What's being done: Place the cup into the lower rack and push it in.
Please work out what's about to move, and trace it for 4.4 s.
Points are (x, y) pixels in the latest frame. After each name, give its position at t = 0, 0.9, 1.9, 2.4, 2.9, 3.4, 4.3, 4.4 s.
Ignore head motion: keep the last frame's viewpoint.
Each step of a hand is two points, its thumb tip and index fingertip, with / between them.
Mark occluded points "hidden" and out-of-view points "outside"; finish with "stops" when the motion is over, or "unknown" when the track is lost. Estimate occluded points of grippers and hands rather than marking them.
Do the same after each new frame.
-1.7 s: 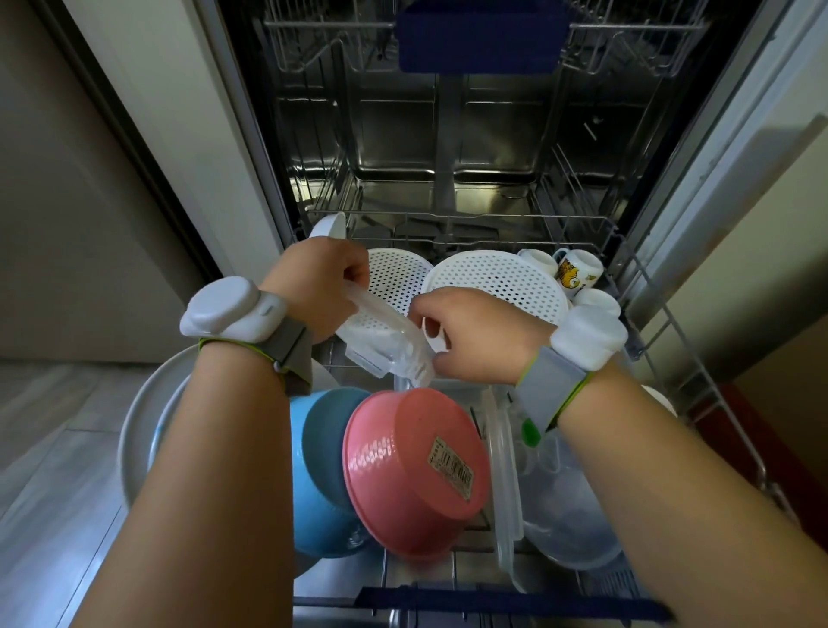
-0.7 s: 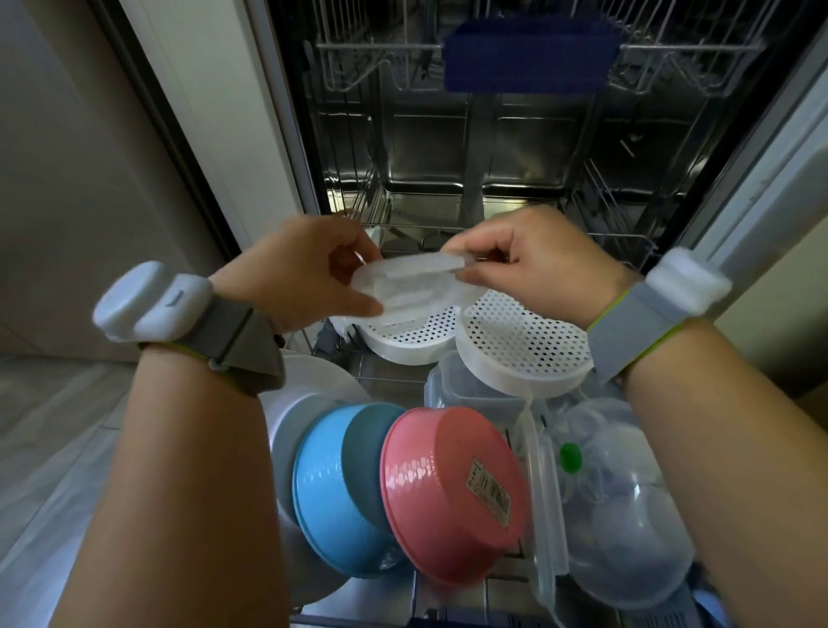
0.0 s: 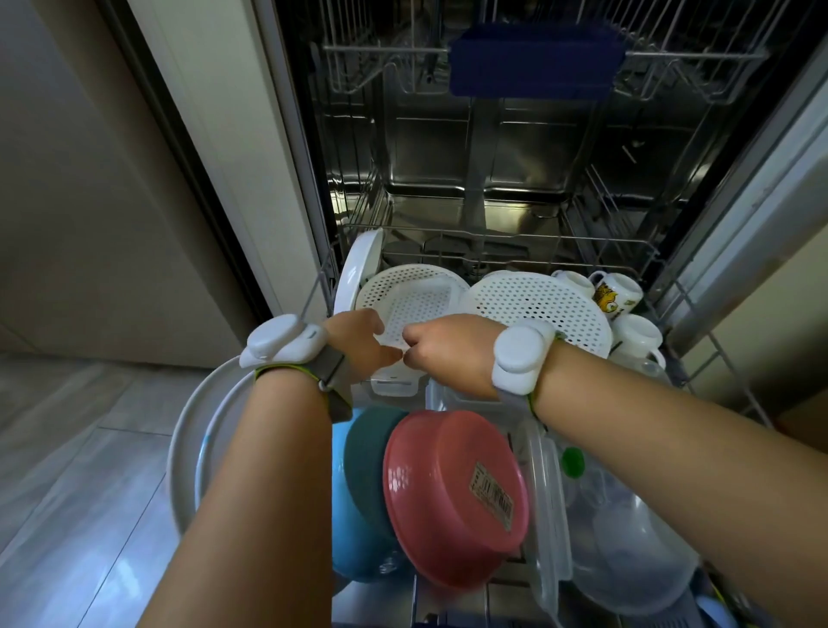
clear plastic container lid: (404, 339) (426, 372) (453, 224) stops
lower dishwasher rack loaded with dishes: (485, 421) (485, 421) (485, 421) (505, 429) (493, 338) (491, 285) (491, 254) (486, 261)
left hand: (401, 348)/(382, 326) (429, 347)/(413, 333) (550, 455)/(532, 425) (561, 458)/(540, 414) (519, 399)/(539, 401) (485, 327)/(494, 302) (470, 298)/(482, 262) (469, 303)/(481, 269)
right hand: (433, 358)/(421, 357) (434, 342)/(417, 327) (562, 479)/(583, 493) outside (503, 431)/(492, 424) (503, 329)/(501, 322) (510, 285)/(500, 276) (508, 291)/(498, 285)

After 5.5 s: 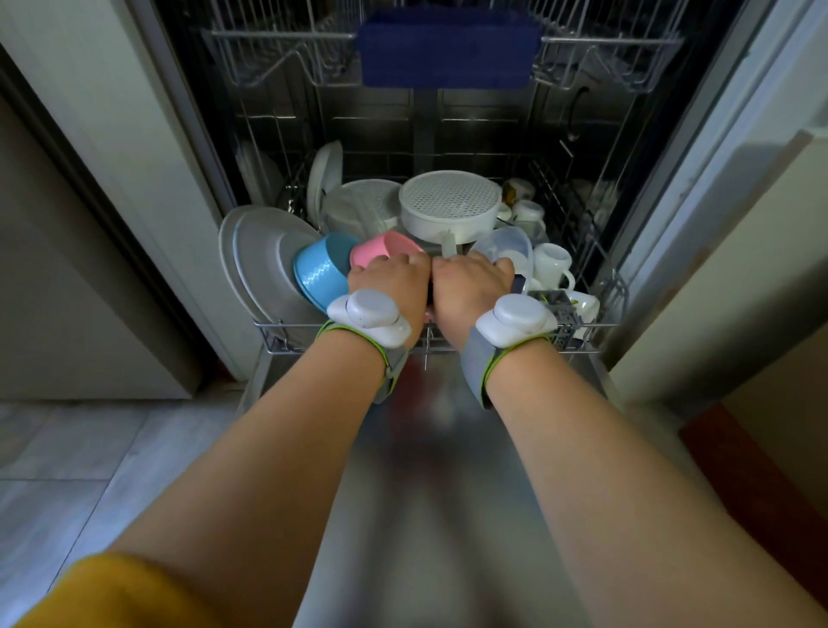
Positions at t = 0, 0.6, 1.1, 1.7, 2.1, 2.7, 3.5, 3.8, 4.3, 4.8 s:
lower dishwasher rack loaded with dishes: (430, 256) (429, 230) (430, 216) (428, 230) (432, 251) (429, 251) (427, 232) (428, 226) (430, 230) (422, 242)
left hand: (405, 297)/(411, 255) (411, 255)/(412, 222) (413, 218)/(415, 194) (408, 266)/(412, 229) (417, 302)/(415, 261) (424, 298)/(419, 239) (408, 274)/(416, 204) (409, 254)/(417, 192) (410, 274)/(419, 212) (399, 379)/(395, 364)
right hand: (442, 279)/(433, 272) (432, 242)/(431, 233) (425, 210)/(426, 211) (430, 240)/(428, 236) (440, 278)/(432, 270) (430, 300)/(446, 241) (436, 277)/(442, 204) (433, 254)/(439, 194) (439, 257)/(443, 207) (395, 369)/(391, 339)

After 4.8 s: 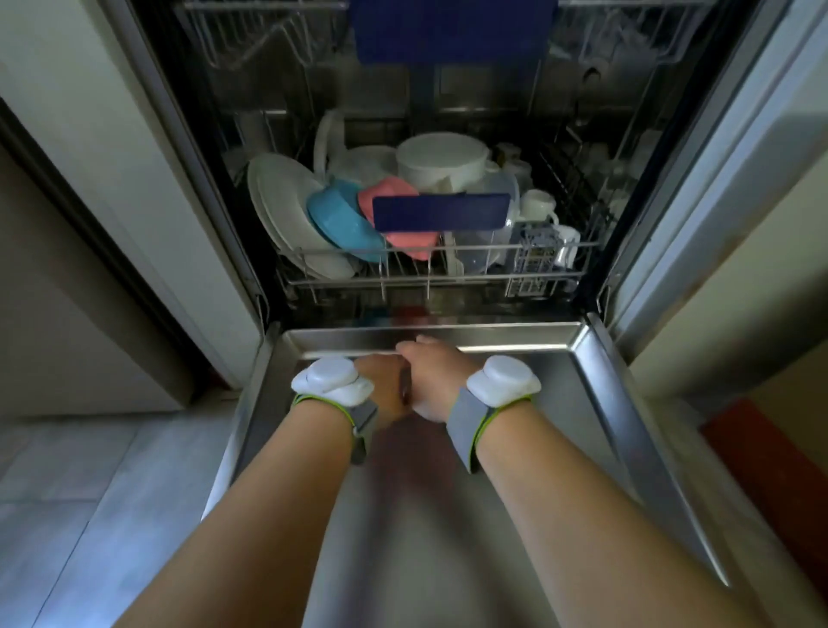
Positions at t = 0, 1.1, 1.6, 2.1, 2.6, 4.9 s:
upper wire dishwasher rack with blue handle: (450, 21) (450, 21) (450, 21) (445, 39) (461, 16) hidden
left hand: (409, 409)/(403, 393) (436, 394)/(421, 352) outside (438, 29)/outside (385, 69)/(432, 4) unknown
right hand: (404, 400)/(398, 365) (438, 389)/(437, 348) outside (488, 3)/outside (579, 66)/outside unknown

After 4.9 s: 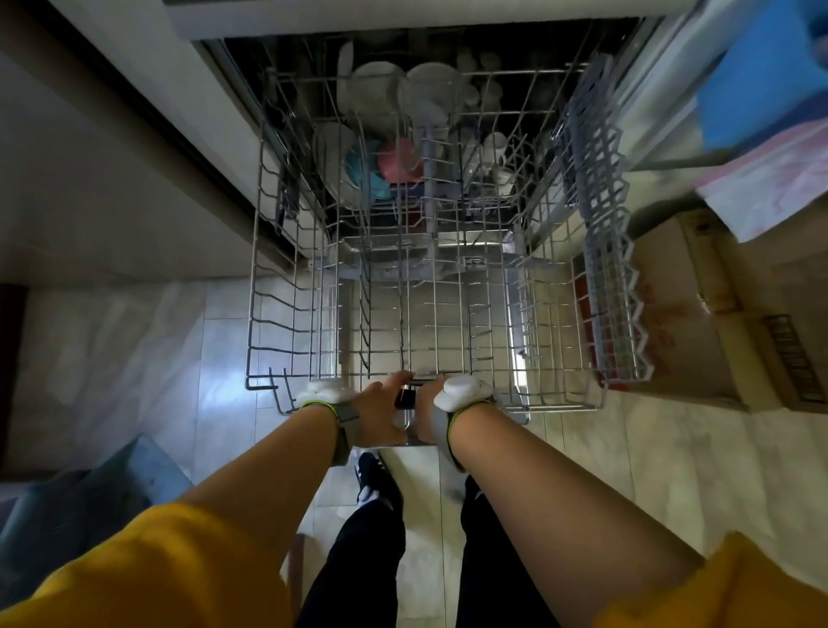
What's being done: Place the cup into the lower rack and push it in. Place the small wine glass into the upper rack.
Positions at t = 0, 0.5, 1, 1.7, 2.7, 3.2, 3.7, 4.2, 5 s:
upper wire dishwasher rack with blue handle: (433, 253) (436, 268) (472, 302) hidden hidden hidden hidden hidden hidden
left hand: (411, 436)/(413, 370) (411, 463)/(409, 387) (621, 387)/(609, 332) unknown
right hand: (422, 414)/(427, 403) (428, 463)/(444, 449) (659, 395)/(646, 363) unknown

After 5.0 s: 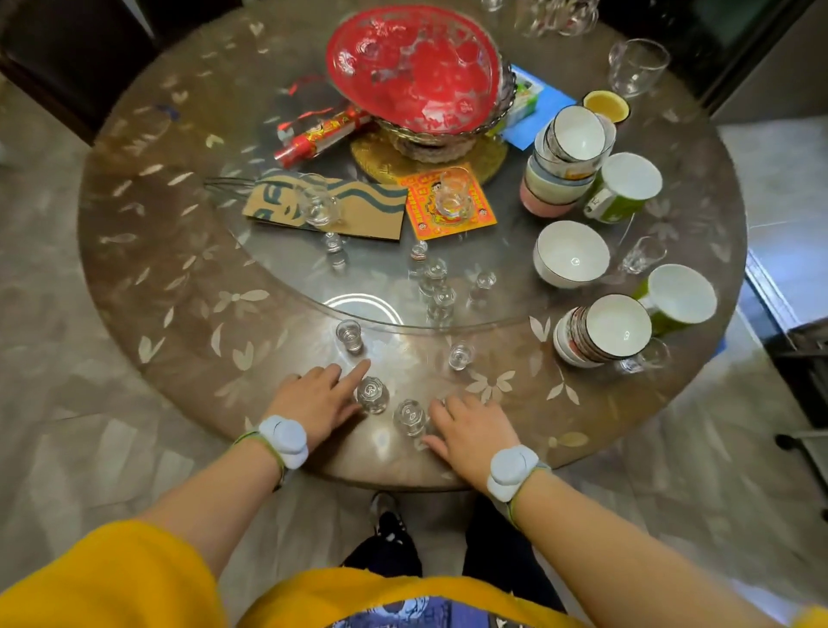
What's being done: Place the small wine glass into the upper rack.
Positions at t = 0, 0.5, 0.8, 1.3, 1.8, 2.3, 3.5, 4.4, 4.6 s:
bunch of small clear wine glasses: (360, 395) (367, 398) (366, 391) (360, 394) (361, 392) (364, 391) (367, 388) (686, 497) outside
bunch of small clear wine glasses: (417, 420) (416, 418) (409, 419) (405, 414) (406, 389) (406, 391) (401, 384) (816, 538) outside
left hand: (359, 402)/(361, 360) (373, 402)/(375, 363) (374, 401)/(361, 377) (366, 403)/(348, 386) (363, 400)/(356, 372) (374, 414)/(363, 364) (379, 390)/(376, 350) (726, 477)/(686, 450) outside
right hand: (425, 431)/(445, 413) (414, 435)/(421, 375) (409, 442)/(397, 392) (398, 428)/(405, 396) (403, 401)/(408, 370) (399, 405)/(410, 372) (399, 401)/(411, 371) outside outside

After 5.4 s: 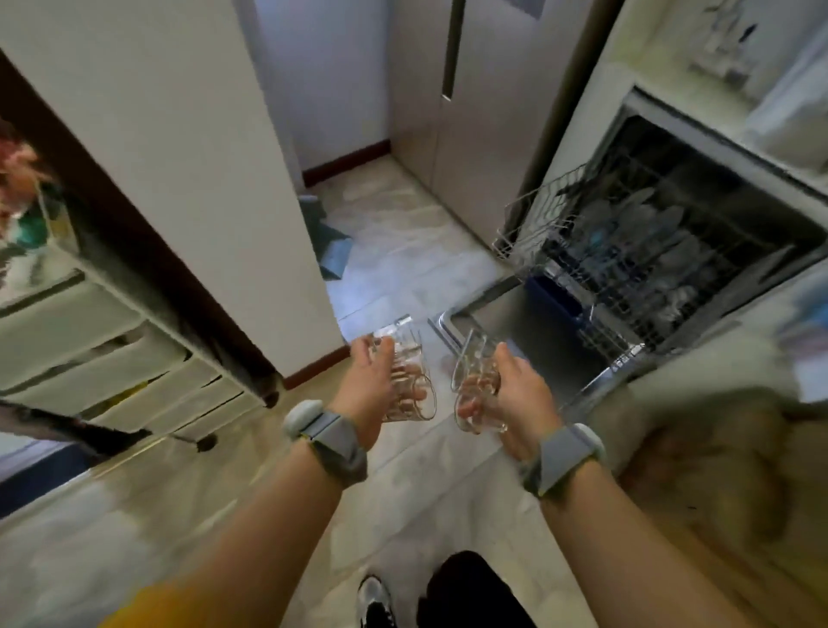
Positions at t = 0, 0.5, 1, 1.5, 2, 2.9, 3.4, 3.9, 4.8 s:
bunch of small clear wine glasses: (405, 373) (508, 199) (550, 128) (597, 144) (633, 171) (642, 194) (647, 202) (646, 195) (634, 184)
bunch of small clear wine glasses: (476, 385) (553, 209) (582, 160) (635, 171) (667, 194) (666, 204) (660, 209) (662, 202) (654, 206)
left hand: (384, 348)/(386, 352) (507, 177)/(505, 183) (557, 111)/(556, 114) (608, 129)/(605, 136) (648, 160)/(646, 161) (644, 189)/(658, 187) (643, 197)/(664, 197) (646, 193)/(646, 188) (644, 189)/(636, 183)
right hand: (494, 353)/(475, 369) (581, 186)/(559, 203) (608, 143)/(587, 162) (662, 156)/(645, 172) (685, 178)/(701, 186) (664, 198)/(675, 204) (665, 207)/(677, 203) (667, 198)/(679, 203) (648, 203)/(668, 202)

